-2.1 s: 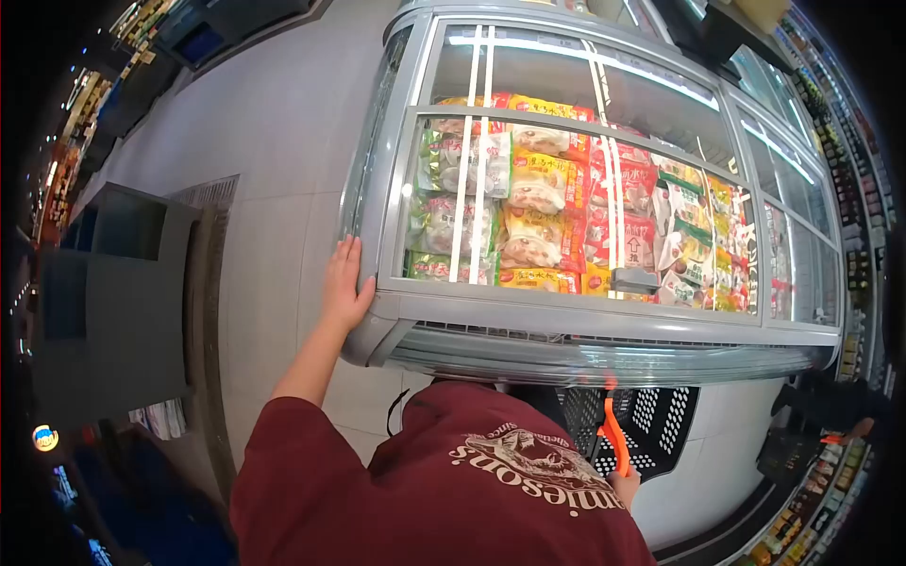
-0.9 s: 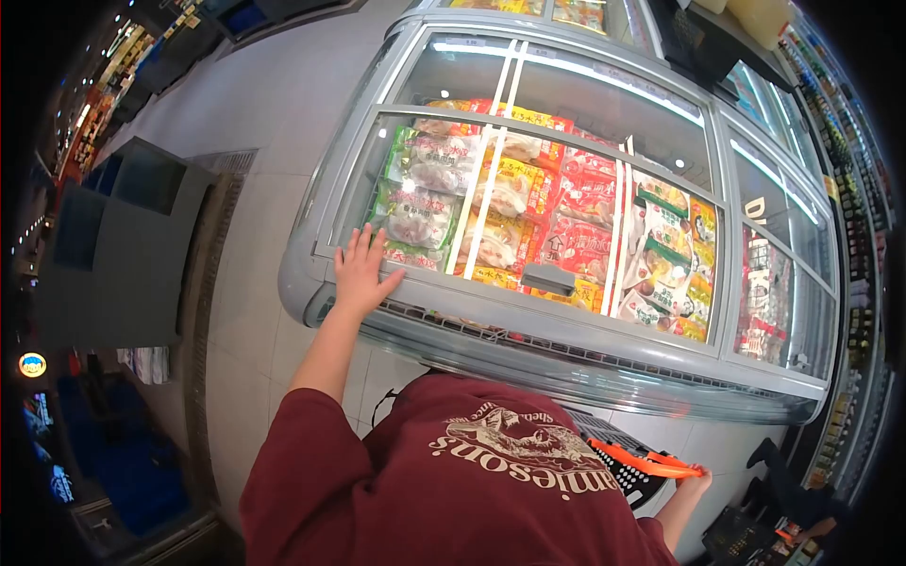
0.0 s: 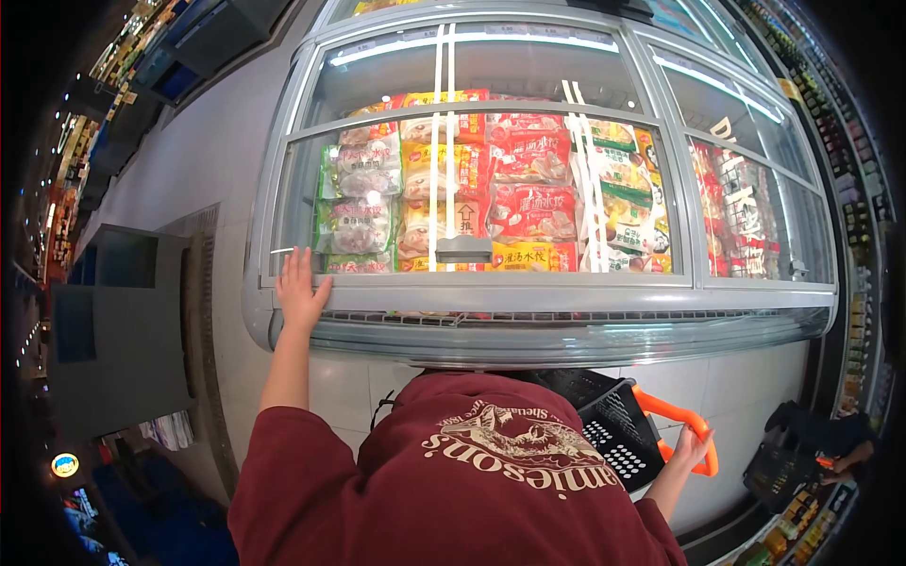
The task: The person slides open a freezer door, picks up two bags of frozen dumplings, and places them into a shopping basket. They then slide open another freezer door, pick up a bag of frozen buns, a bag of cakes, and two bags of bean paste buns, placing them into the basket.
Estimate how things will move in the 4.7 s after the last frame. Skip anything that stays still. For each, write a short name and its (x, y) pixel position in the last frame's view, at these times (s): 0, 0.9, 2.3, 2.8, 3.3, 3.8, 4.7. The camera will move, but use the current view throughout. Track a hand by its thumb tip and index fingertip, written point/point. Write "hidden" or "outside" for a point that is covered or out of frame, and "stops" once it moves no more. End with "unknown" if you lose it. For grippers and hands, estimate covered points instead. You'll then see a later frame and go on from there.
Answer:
black shopping basket with orange handle: (616, 422) (642, 410) (596, 431) stops
sliding glass freezer door: (474, 195) (474, 195) (466, 186) (460, 100) (461, 90) stops
green and white dumpling bag: (361, 170) (361, 170) (361, 170) (361, 170) (361, 170) (363, 179) (418, 190)
left hand: (329, 279)/(307, 250) (327, 279)/(306, 250) (375, 239)/(357, 191) (384, 123)/(373, 99) (377, 140)/(369, 114) (328, 174)/(316, 184) (373, 190)/(382, 198)
right hand: (714, 428)/(706, 421) (725, 368)/(720, 359) (438, 202)/(433, 181) (442, 105)/(437, 87) (411, 116)/(401, 93) (388, 158)/(398, 155) (443, 174)/(439, 174)

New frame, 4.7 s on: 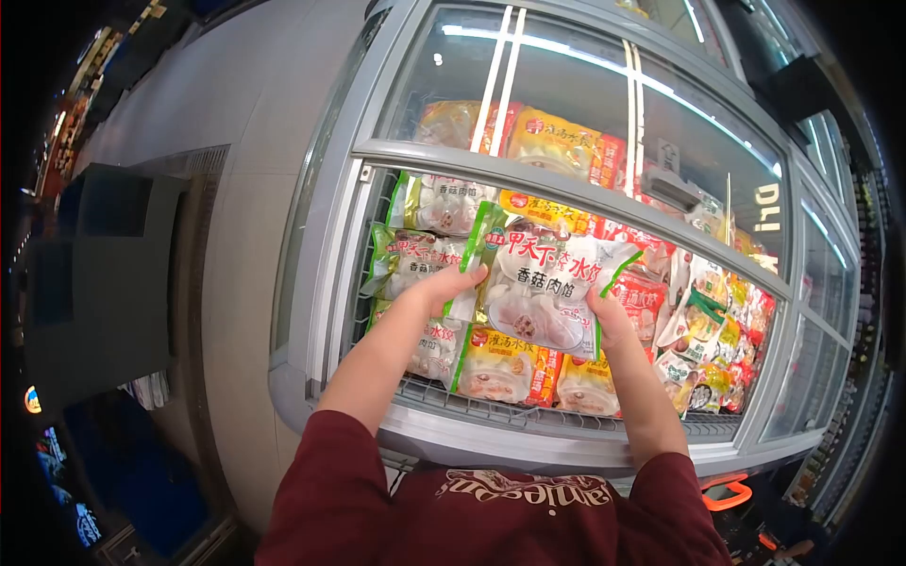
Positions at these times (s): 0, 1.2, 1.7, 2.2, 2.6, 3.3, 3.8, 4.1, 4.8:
green and white dumpling bag: (541, 286) (653, 540) (632, 505) (596, 456) (591, 457) (618, 435) stops
left hand: (483, 270)/(485, 275) outside (662, 535)/(660, 529) (625, 473)/(624, 464) (626, 468)/(625, 462) outside (417, 490)/(417, 470) (400, 322)/(398, 311) (402, 258)/(384, 260)
right hand: (586, 287)/(573, 275) outside (648, 558)/(650, 553) (609, 496)/(610, 493) (604, 495)/(604, 495) (656, 560)/(662, 548) (569, 537)/(567, 526) (500, 374)/(499, 362) (450, 279)/(478, 274)

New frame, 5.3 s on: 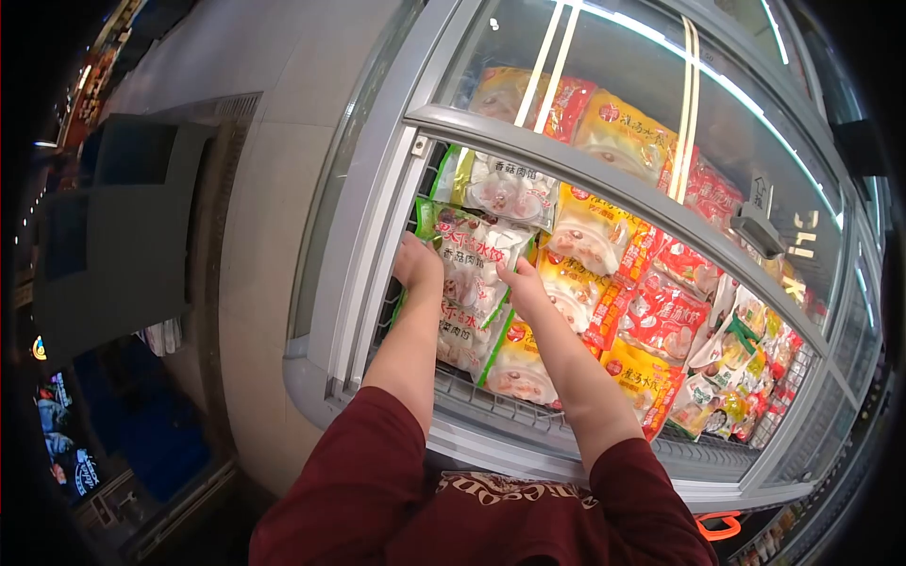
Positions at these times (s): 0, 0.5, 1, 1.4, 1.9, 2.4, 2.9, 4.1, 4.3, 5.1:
sliding glass freezer door: (651, 127) (651, 127) (651, 127) (651, 127) (651, 127) (651, 127) (651, 127) (651, 127) (745, 159) (684, 355)
green and white dumpling bag: (470, 259) (608, 390) outside outside outside (657, 564) (623, 477) (636, 464) stops
left hand: (431, 245)/(412, 240) (531, 302)/(540, 294) outside outside outside (668, 553)/(664, 548) (645, 467)/(642, 462) (719, 463)/(735, 453) (777, 307)/(786, 274) (661, 485)/(654, 468)
right hand: (498, 265)/(497, 258) (686, 414)/(693, 382) outside outside outside outside (611, 484)/(610, 478) (633, 557)/(633, 552) outside/(635, 562) outside

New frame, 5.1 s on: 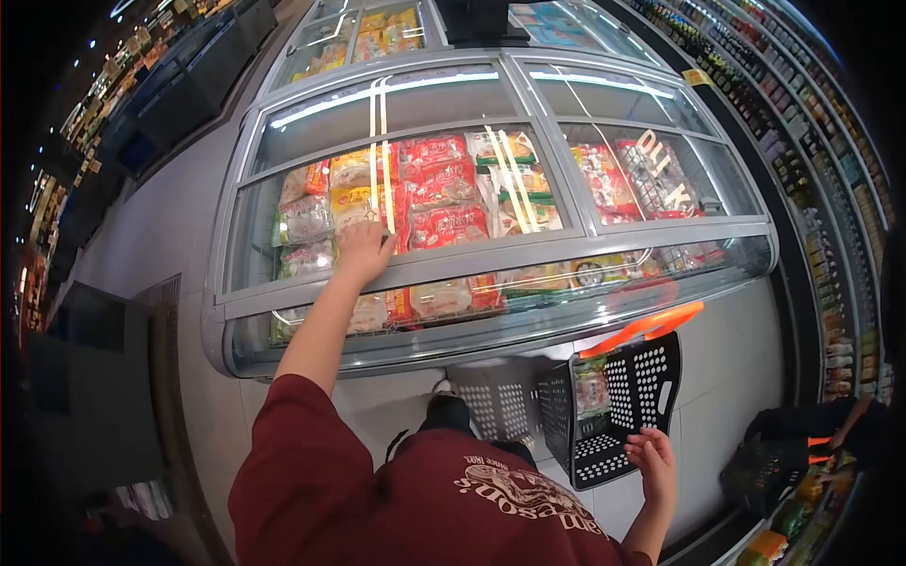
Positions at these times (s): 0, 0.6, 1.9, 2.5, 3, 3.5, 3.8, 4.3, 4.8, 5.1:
black shopping basket with orange handle: (612, 408) (612, 408) (698, 415) (724, 380) (738, 328) (749, 296) (749, 296) (749, 296) (749, 296) hidden
sliding glass freezer door: (396, 202) (422, 194) stops
sliding glass freezer door: (658, 174) (658, 174) (658, 174) (658, 174) (658, 174) (658, 187) (635, 177) (597, 135) (597, 136) (577, 144)
left hand: (392, 238)/(379, 235) (511, 344)/(500, 308) (662, 264)/(663, 224) (668, 262)/(666, 223) (677, 243)/(668, 219) (709, 208)/(707, 194) (694, 187)/(694, 172) (655, 124)/(654, 114) (660, 115)/(656, 103) (634, 223)/(629, 224)
right hand: (647, 442)/(644, 430) (652, 456)/(647, 452) (745, 351)/(744, 348) (776, 327)/(776, 332) (775, 273)/(767, 279) (726, 203)/(724, 185) (697, 187)/(691, 168) (657, 122)/(653, 111) (658, 115)/(657, 106) (654, 208)/(646, 200)

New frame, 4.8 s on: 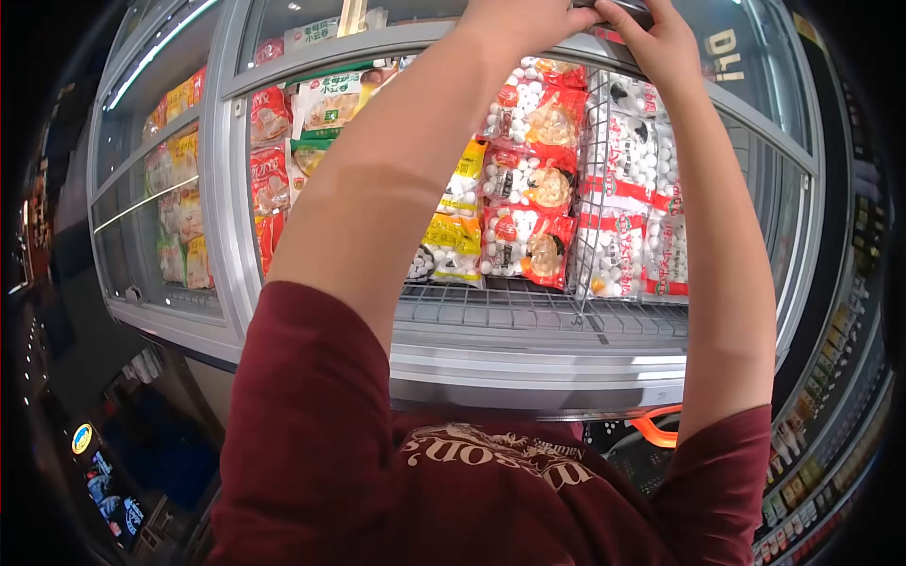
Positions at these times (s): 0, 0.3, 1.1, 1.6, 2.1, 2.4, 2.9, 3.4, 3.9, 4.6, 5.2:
sliding glass freezer door: (517, 17) (471, 28) stops
yellow bag of sesame rice balls: (464, 177) (464, 177) (433, 173) (442, 172) (445, 168) (440, 161) (443, 169) (439, 173) (485, 177) (456, 329) (411, 418)
left hand: (600, 12)/outside (461, 241)/(458, 235) (429, 253)/(426, 235) (431, 166)/(427, 161) (420, 196)/(422, 179) (419, 166)/(383, 164) (416, 153)/(387, 172) (413, 165)/(404, 171) (390, 146)/(435, 163) (348, 478)/(322, 379) (301, 503)/(272, 428)
right hand: (609, 9)/outside (540, 215)/(531, 192) (463, 218)/(476, 204) (478, 137)/(479, 146) (465, 188)/(476, 189) (458, 172)/(461, 164) (467, 161)/(459, 168) (447, 175)/(462, 158) (543, 196)/(519, 181) (604, 416)/(574, 292) (519, 507)/(517, 434)

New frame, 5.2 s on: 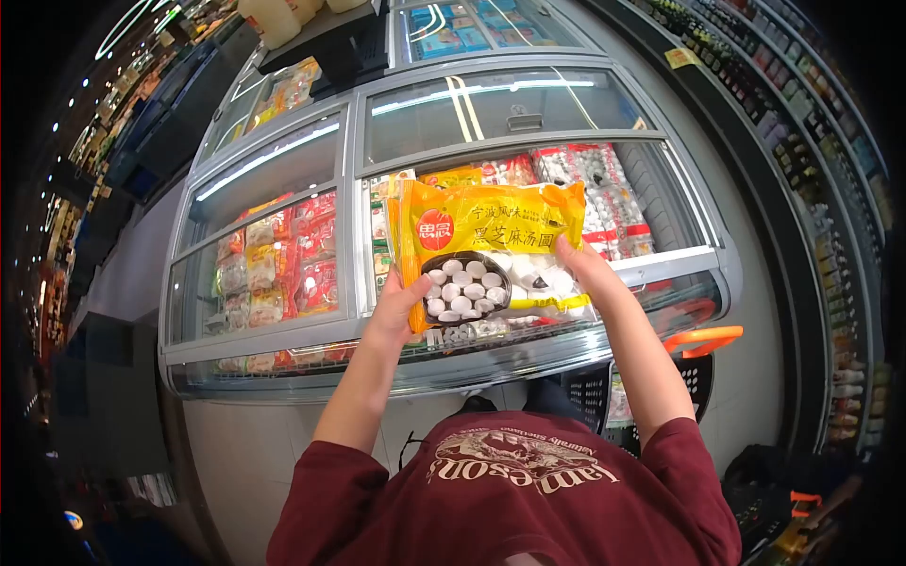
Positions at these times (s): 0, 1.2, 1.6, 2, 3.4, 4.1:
black shopping basket with orange handle: (634, 396) (634, 396) (634, 396) (634, 396) (647, 393) (649, 421)
sliding glass freezer door: (503, 116) hidden hidden hidden (518, 116) (543, 212)
yellow bag of sesame rice balls: (491, 255) (651, 451) (605, 410) (594, 405) hidden hidden
left hand: (434, 279)/(421, 244) (636, 444)/(629, 443) (611, 400)/(605, 384) (597, 394)/(593, 380) (542, 138)/(526, 110) (572, 255)/(574, 250)
right hand: (555, 236)/(541, 233) (668, 455)/(666, 445) (603, 423)/(599, 419) (590, 416)/(588, 414) (686, 341)/(680, 342) (682, 338)/(675, 343)

